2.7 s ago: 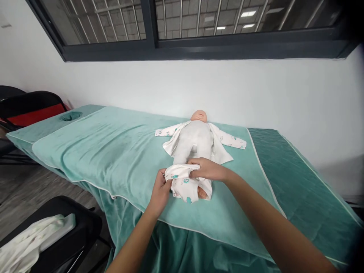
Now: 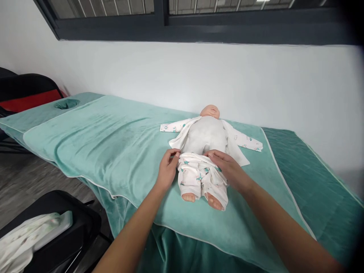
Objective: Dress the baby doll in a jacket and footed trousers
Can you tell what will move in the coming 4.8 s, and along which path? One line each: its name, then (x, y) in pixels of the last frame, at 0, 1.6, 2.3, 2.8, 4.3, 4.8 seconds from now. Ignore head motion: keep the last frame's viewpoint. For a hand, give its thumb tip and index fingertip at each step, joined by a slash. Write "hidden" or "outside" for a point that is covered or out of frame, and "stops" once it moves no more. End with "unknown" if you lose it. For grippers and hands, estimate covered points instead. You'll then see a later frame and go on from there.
white patterned baby trousers: (202, 177) (203, 167) stops
left hand: (179, 154)/(181, 153) (185, 138)/(183, 142) (190, 146)/(192, 141) unknown
right hand: (208, 155)/(204, 158) (222, 143)/(225, 146) (220, 154)/(222, 150) (224, 145)/(222, 147) (216, 149)/(219, 143) (218, 142)/(217, 136)

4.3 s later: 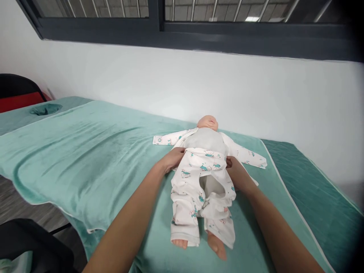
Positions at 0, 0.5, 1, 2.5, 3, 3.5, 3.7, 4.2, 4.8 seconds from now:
white patterned baby jacket: (234, 149) (234, 149) (234, 149) (234, 149) (234, 149) (224, 139) (228, 149) (229, 148) (235, 153)
left hand: (194, 157)/(193, 157) (190, 156)/(193, 150) (189, 152)/(191, 155) (197, 142)/(193, 144) (190, 134)/(193, 134) (182, 133)/(180, 132) (182, 131)/(181, 133) (171, 130)/(169, 131) (162, 135)/(162, 134)
right hand: (218, 168)/(220, 160) (220, 161)/(218, 153) (223, 161)/(219, 154) (217, 150)/(218, 153) (219, 139)/(221, 144) (226, 144)/(226, 140) (235, 143)/(235, 143) (230, 151)/(233, 157) (243, 147)/(248, 150)

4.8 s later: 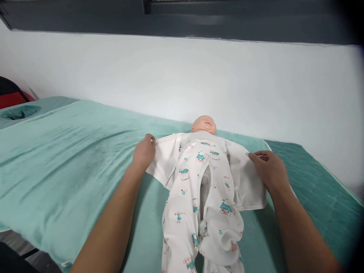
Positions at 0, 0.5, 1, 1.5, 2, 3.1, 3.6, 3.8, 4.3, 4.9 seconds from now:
white patterned baby jacket: (241, 167) (227, 161) (244, 154) stops
left hand: (153, 141)/(153, 140) (156, 142)/(158, 141) (175, 144)/(175, 137) (186, 148)/(189, 148) (195, 145)/(196, 144) (180, 151)/(183, 151) (180, 162)/(185, 155) (181, 162)/(185, 155) (184, 155)/(184, 154) (183, 155)/(177, 156)
right hand: (248, 155)/(253, 158) (238, 152)/(238, 150) (222, 153)/(223, 154) (220, 155)/(222, 156) (215, 152)/(215, 152) (225, 157)/(227, 158) (225, 166)/(230, 168) (225, 169)/(228, 169) (226, 173)/(225, 169) (224, 169)/(223, 164)

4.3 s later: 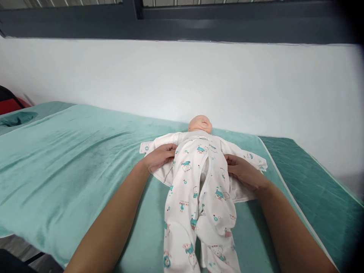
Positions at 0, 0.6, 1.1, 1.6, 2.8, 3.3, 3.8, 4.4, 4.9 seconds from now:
left hand: (181, 153)/(181, 153) (179, 154)/(174, 155) (182, 157)/(184, 157) (184, 157)/(189, 150) (188, 154)/(191, 152) (186, 150)/(190, 147) (187, 150)/(191, 148) (185, 158)/(189, 149) (176, 145)/(177, 140)
right hand: (221, 169)/(220, 165) (219, 166)/(219, 161) (218, 165)/(212, 162) (212, 162)/(209, 153) (210, 164)/(205, 155) (211, 160)/(207, 154) (210, 159)/(207, 155) (214, 158)/(211, 154) (221, 150)/(220, 152)

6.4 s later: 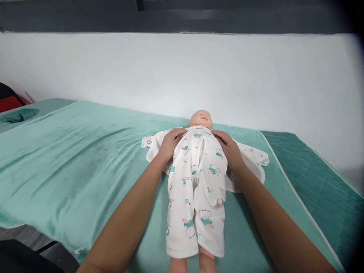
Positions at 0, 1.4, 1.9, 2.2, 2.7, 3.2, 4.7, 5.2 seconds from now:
white patterned baby trousers: (196, 186) (193, 202) (198, 195) (198, 200) (194, 204) (195, 193) (197, 185) (196, 186)
left hand: (183, 135)/(189, 133) (151, 262)/(155, 257) (198, 262)/(210, 251) (198, 269)/(208, 271) (160, 229)/(170, 221) (183, 181)/(189, 167) (185, 177)/(187, 170) (179, 175)/(180, 173)
right hand: (216, 138)/(210, 134) outside (226, 265)/(220, 256) outside outside (210, 197)/(204, 184) unknown

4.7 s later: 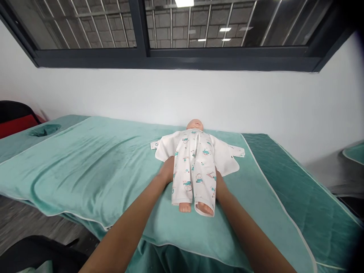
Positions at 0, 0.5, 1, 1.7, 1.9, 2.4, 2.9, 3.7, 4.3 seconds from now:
white patterned baby trousers: (194, 171) (194, 172) (191, 178) stops
white patterned baby jacket: (222, 154) (222, 154) (222, 154) (219, 155) (219, 155) (205, 149) (205, 149) (200, 152) (202, 154)
left hand: (185, 165)/(186, 161) (181, 165)/(181, 164) (174, 172)/(174, 176) (162, 154)/(155, 151) (161, 154)/(157, 154) (159, 154)/(158, 155) (159, 151)/(160, 152) (186, 148)/(188, 151) (186, 129)/(186, 128)

